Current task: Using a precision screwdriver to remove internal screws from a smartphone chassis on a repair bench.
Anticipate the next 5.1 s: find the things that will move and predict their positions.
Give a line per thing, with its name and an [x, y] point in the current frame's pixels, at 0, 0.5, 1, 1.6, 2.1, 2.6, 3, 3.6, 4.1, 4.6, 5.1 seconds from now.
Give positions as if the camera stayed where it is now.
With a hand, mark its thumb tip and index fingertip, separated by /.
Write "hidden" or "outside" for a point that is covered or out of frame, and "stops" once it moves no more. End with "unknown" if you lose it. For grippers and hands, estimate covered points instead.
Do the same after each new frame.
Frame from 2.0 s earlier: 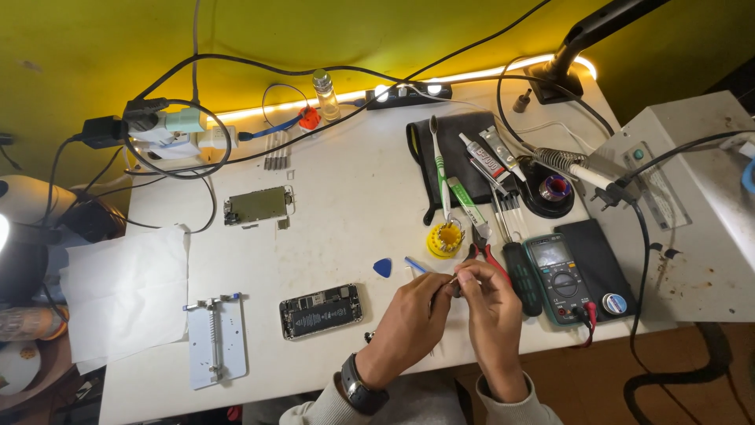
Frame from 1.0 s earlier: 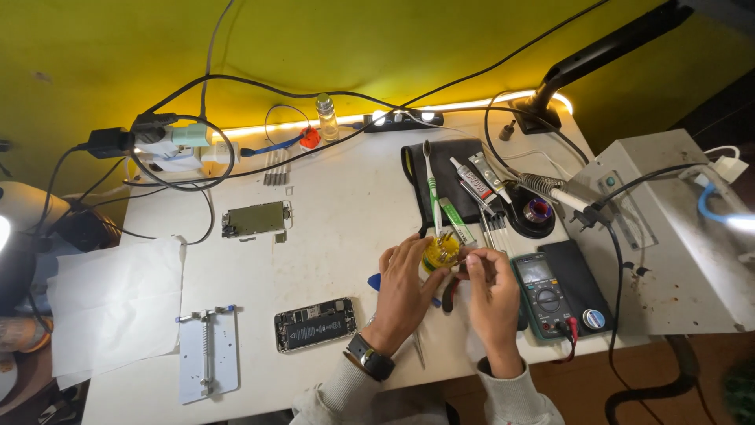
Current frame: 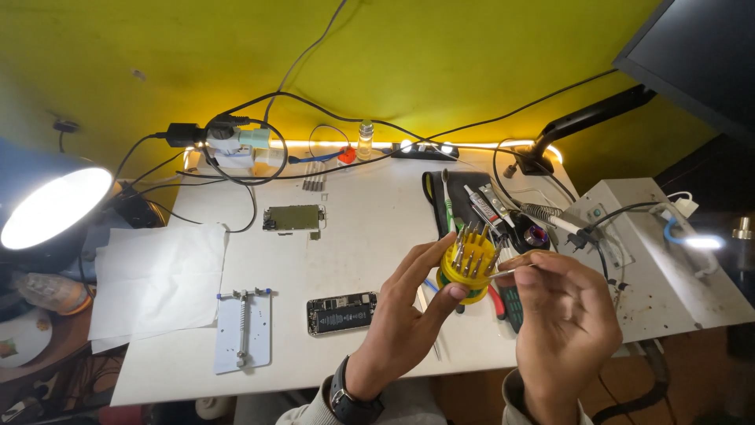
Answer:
yellow screwdriver bit holder: [470, 262] [448, 268] [449, 275] [448, 278] [449, 280] [448, 283] [445, 280] [451, 282] [449, 283] [440, 281] [438, 280]
thin metal screwdriver bit: [503, 274] [468, 269] [475, 264] hidden hidden hidden hidden hidden hidden hidden hidden
left hand: [462, 286]/[454, 234] [439, 290]/[436, 239] [427, 289]/[439, 238] [421, 288]/[442, 251] [432, 300]/[435, 257] [441, 308]/[427, 268] [441, 308]/[419, 267] [445, 309]/[423, 274] [452, 315]/[419, 281] [451, 312]/[409, 283] [449, 308]/[413, 277]
right hand: [524, 269]/[538, 262] [475, 278]/[481, 262] [476, 283]/[488, 267] [463, 291]/[479, 275] [473, 289]/[480, 271] [478, 285]/[484, 274] [480, 291]/[481, 283] [479, 291]/[487, 281] [481, 289]/[488, 281] [469, 300]/[485, 292] [465, 300]/[465, 284]

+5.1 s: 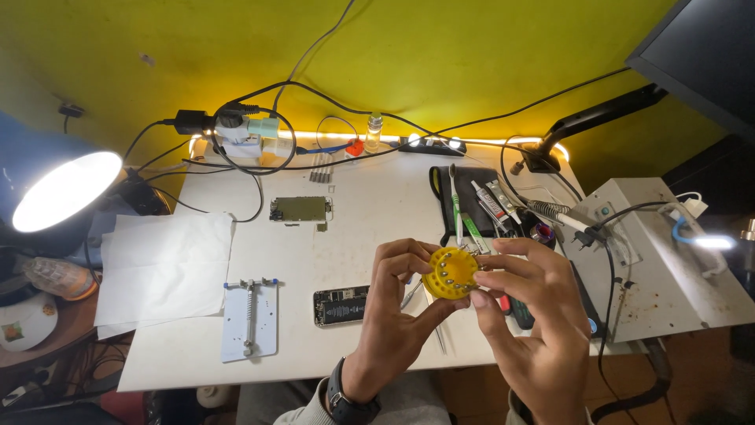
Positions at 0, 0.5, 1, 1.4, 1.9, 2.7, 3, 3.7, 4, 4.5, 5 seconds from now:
yellow screwdriver bit holder: [451, 273] [438, 270] [433, 257] [429, 247] stops
silver precision screwdriver: [409, 296] hidden hidden hidden hidden [395, 299] [410, 293] [392, 284] [389, 288] [374, 276] [319, 260]
thin metal screwdriver bit: hidden [453, 272] [453, 257] [473, 267] [452, 274] [357, 327] [334, 307] [343, 314] [338, 318] [328, 304] [304, 285]
left hand: [462, 300]/[427, 269] [446, 290]/[438, 252] [439, 274]/[431, 243] [427, 263]/[425, 236] [425, 264]/[419, 232] [346, 328]/[346, 328] [330, 317]/[321, 319] [333, 325]/[338, 313] [331, 328]/[335, 316] [333, 324]/[317, 298] [327, 329]/[322, 310]
right hand: [480, 292]/[481, 276] [460, 280]/[461, 274] [460, 257]/[460, 253] [475, 254]/[478, 249] [461, 275]/[452, 266] [399, 317]/[385, 310] [426, 305]/[429, 290] [407, 284]/[426, 256] [398, 287]/[427, 263] [378, 283]/[418, 246] [332, 270]/[341, 230]

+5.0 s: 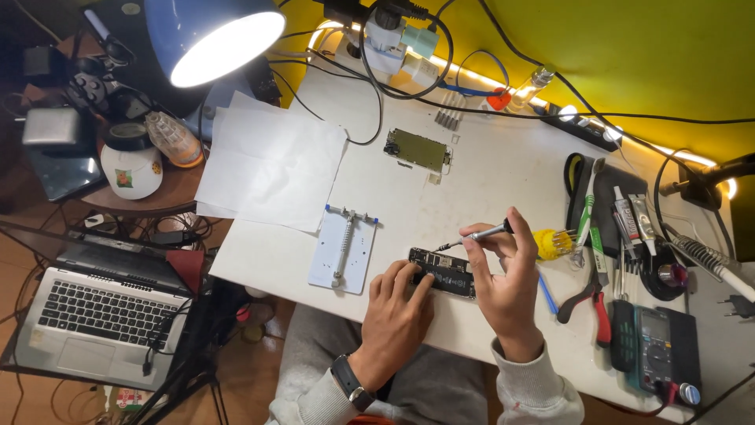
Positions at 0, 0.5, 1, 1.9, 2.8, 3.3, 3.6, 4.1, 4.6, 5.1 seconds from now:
silver precision screwdriver: [477, 235] [474, 234] [471, 233] [464, 236] [478, 227] [465, 226] [463, 225] [446, 239] [453, 232] [446, 237]
thin metal screwdriver bit: [436, 250] [432, 250] [431, 251] [430, 251] [435, 249] [424, 248] stops
right hand: [471, 245]/[510, 209] [470, 244]/[508, 209] [463, 238]/[501, 208] [457, 245]/[478, 213] [484, 232]/[510, 192] [468, 233]/[494, 197] [466, 232]/[490, 197] [439, 240]/[461, 219] [446, 238]/[473, 211] [441, 244]/[459, 220]

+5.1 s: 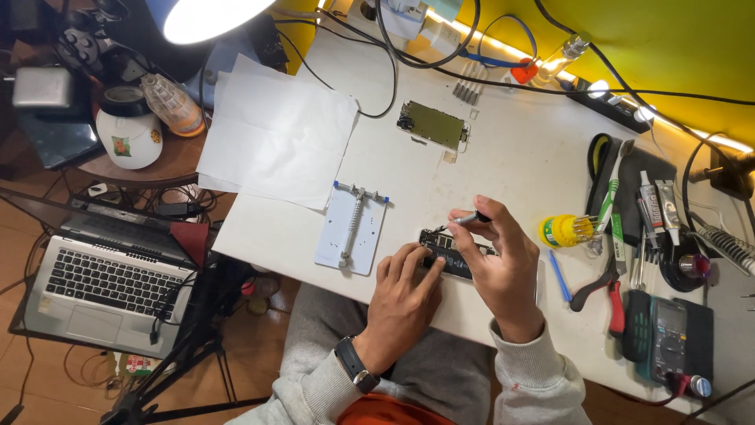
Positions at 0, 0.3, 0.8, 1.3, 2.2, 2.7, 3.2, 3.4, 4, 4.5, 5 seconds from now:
silver precision screwdriver: [461, 221] [468, 216] [465, 213] [467, 214] [467, 220] [473, 214] [465, 212] [465, 213] [527, 236] [534, 261] [571, 296]
open smartphone chassis with battery: [454, 256] [454, 257] [454, 257] [454, 259] [456, 258] [455, 257] [455, 256] [453, 258] [459, 259] [468, 258] [516, 271]
thin metal screwdriver bit: [432, 234] [431, 234] [431, 233] [432, 235] [435, 236] [435, 235] [435, 233] [435, 234] [467, 247] [487, 308] [502, 342]
left hand: [437, 279]/[441, 261] [436, 281]/[441, 261] [436, 282]/[441, 262] [435, 280]/[441, 262] [437, 281]/[443, 262] [437, 281]/[443, 262] [437, 283]/[443, 263] [437, 283]/[442, 262] [431, 277]/[436, 263] [450, 276]/[441, 229] [489, 294]/[471, 226]
right hand: [455, 228]/[477, 203] [466, 226]/[486, 189] [464, 219]/[486, 186] [466, 220]/[482, 189] [451, 222]/[488, 198] [453, 217]/[496, 190] [453, 219]/[484, 186] [453, 219]/[483, 186] [515, 243]/[577, 213] [538, 253]/[546, 235] [589, 290]/[594, 258]

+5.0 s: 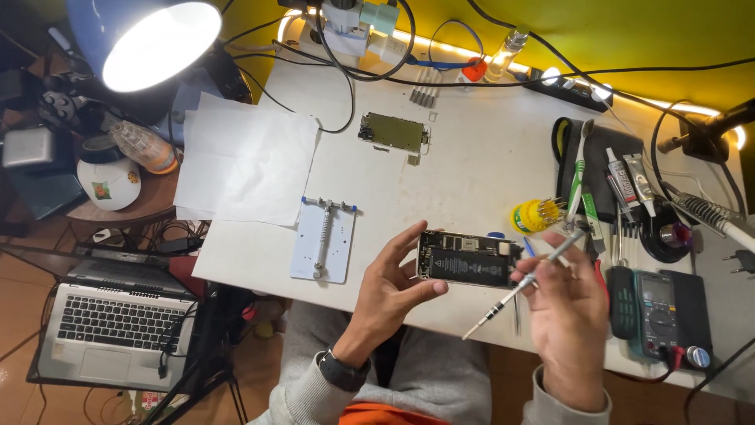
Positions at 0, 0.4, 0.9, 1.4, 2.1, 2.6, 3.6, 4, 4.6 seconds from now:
silver precision screwdriver: [531, 279] [631, 346] [547, 311] [537, 295] [553, 296] [544, 291] [540, 293] [544, 291] [548, 293]
open smartphone chassis with battery: [470, 260] [507, 298] [456, 298] [436, 283] [439, 292] stops
thin metal screwdriver bit: [471, 332] [523, 417] [485, 386] [480, 378] hidden hidden hidden hidden hidden
left hand: [445, 286]/[426, 223] [454, 327]/[446, 237] [413, 316]/[417, 255] [395, 303]/[402, 245] [391, 313]/[406, 252] [393, 316]/[412, 253] [388, 323]/[409, 259] [389, 324]/[407, 260] [395, 317]/[410, 256]
right hand: [545, 270]/[548, 239] [653, 344]/[653, 287] [560, 305]/[556, 268] [545, 286]/[543, 256] [554, 299]/[551, 267] [550, 301]/[537, 264] [550, 297]/[535, 265] [551, 299]/[536, 263] [553, 292]/[546, 266]

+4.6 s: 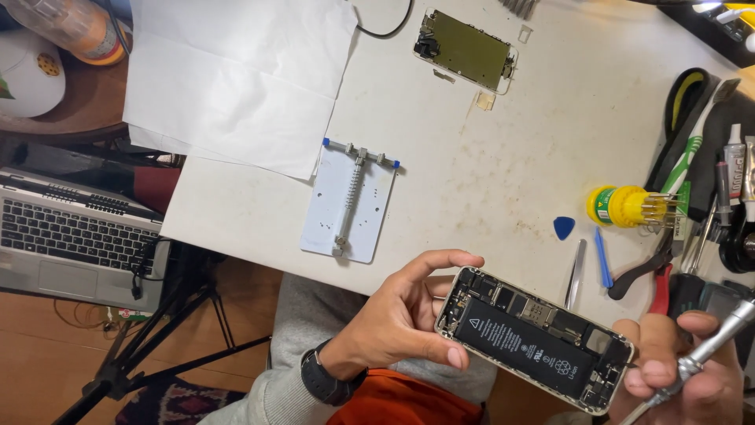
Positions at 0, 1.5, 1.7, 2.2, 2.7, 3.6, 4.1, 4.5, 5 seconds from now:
silver precision screwdriver: [688, 367] [689, 370] [690, 371] [694, 375] [696, 380] [698, 384] [699, 385] [696, 384] [693, 380]
open smartphone chassis with battery: [534, 340] [538, 343] [538, 344] [540, 346] [541, 349] stops
right hand: [705, 376]/[685, 322] [708, 382]/[683, 326] [711, 386]/[686, 327] [715, 388]/[689, 329] [717, 393]/[692, 333] [717, 397]/[696, 335] [722, 398]/[695, 339] [720, 398]/[693, 339] [715, 396]/[691, 334]

